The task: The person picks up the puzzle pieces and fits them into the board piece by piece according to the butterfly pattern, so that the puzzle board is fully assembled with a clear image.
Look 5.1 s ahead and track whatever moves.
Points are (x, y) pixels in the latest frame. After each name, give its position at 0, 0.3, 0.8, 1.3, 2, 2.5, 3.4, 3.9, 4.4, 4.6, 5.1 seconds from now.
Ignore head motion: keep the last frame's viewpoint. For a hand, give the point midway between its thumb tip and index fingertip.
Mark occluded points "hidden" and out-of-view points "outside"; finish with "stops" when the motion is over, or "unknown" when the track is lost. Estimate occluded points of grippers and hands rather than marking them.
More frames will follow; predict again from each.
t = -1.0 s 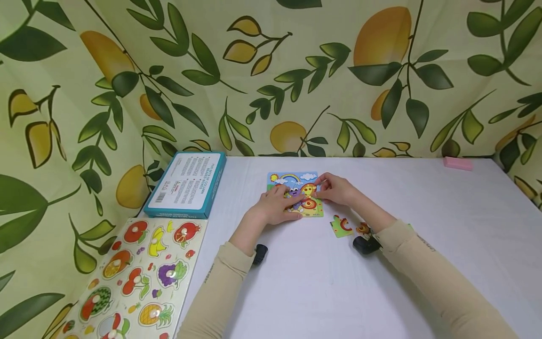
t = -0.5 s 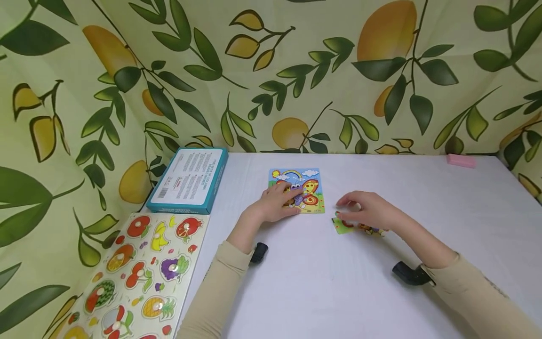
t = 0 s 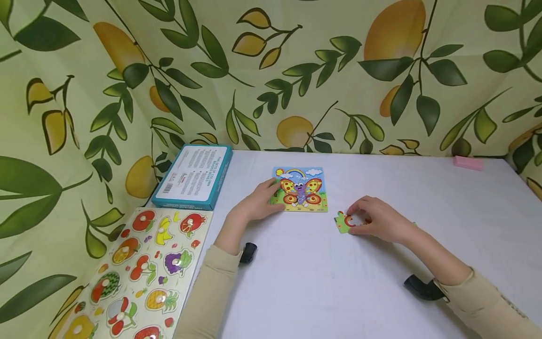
green corner puzzle piece with orange wing: (343, 222) (344, 220) (291, 193) (286, 194) (286, 193) (287, 193) (288, 197) stops
right hand: (353, 226) (348, 220) (304, 191) (293, 193) (293, 193) (293, 190) (293, 192) (294, 197) (334, 196) (364, 214) (385, 231)

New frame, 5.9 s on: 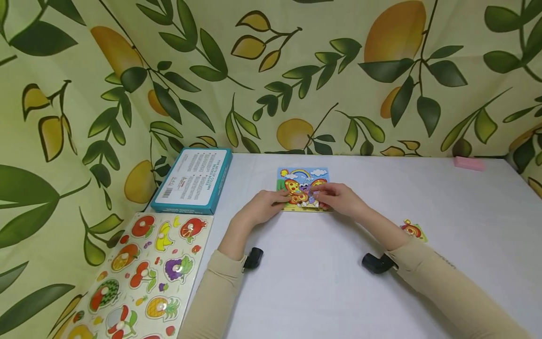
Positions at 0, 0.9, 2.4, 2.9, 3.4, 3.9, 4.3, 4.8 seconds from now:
yellow-green corner puzzle piece with orange wing: (414, 231) (414, 231) (414, 231) (414, 231) (414, 231) (416, 230) (354, 201) (321, 198)
left hand: (292, 202) (292, 205) (306, 212) stops
right hand: (317, 195) (311, 196) (313, 199) (331, 200) (412, 220) (424, 235) (361, 203) (327, 193)

